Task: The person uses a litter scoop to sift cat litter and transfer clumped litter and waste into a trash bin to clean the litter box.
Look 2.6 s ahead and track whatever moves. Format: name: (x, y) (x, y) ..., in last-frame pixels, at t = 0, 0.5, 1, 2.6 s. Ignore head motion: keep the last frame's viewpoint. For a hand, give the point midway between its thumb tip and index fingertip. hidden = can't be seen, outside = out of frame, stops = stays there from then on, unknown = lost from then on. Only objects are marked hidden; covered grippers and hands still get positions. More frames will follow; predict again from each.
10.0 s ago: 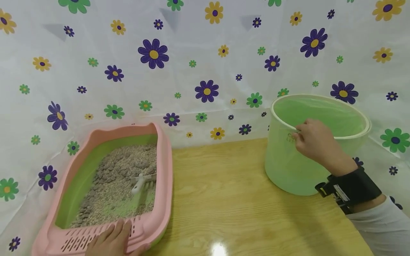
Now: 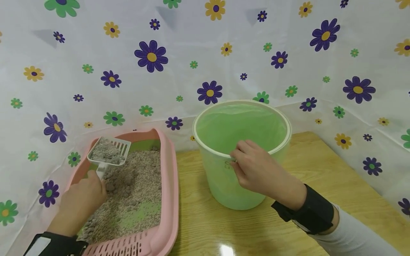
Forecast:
white slotted litter scoop: (108, 155) (122, 156) (106, 153) (134, 110)
left hand: (98, 179) (111, 178) (98, 178) (128, 132)

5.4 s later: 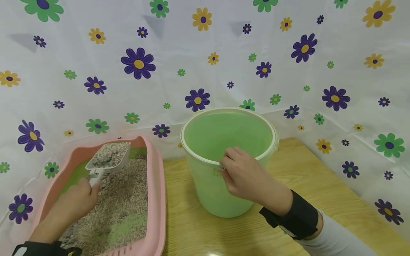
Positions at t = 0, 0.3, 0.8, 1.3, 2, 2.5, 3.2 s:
white slotted litter scoop: (107, 161) (103, 152) (102, 152) (102, 164) (102, 165) (99, 162) (112, 166)
left hand: (95, 183) (92, 177) (92, 178) (93, 186) (90, 189) (85, 187) (96, 186)

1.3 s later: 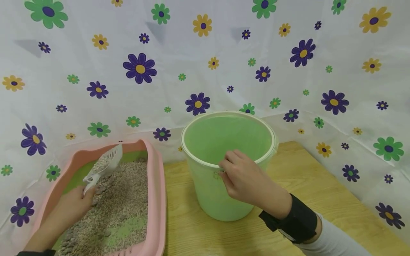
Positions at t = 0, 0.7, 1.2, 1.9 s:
white slotted litter scoop: (103, 167) (103, 168) (100, 165) (113, 169)

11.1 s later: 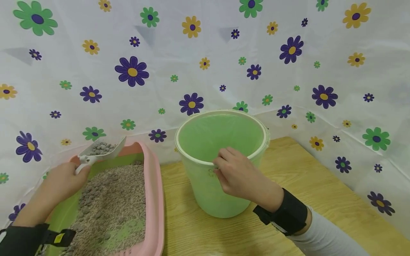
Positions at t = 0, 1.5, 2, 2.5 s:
white slotted litter scoop: (101, 152) hidden hidden (105, 182)

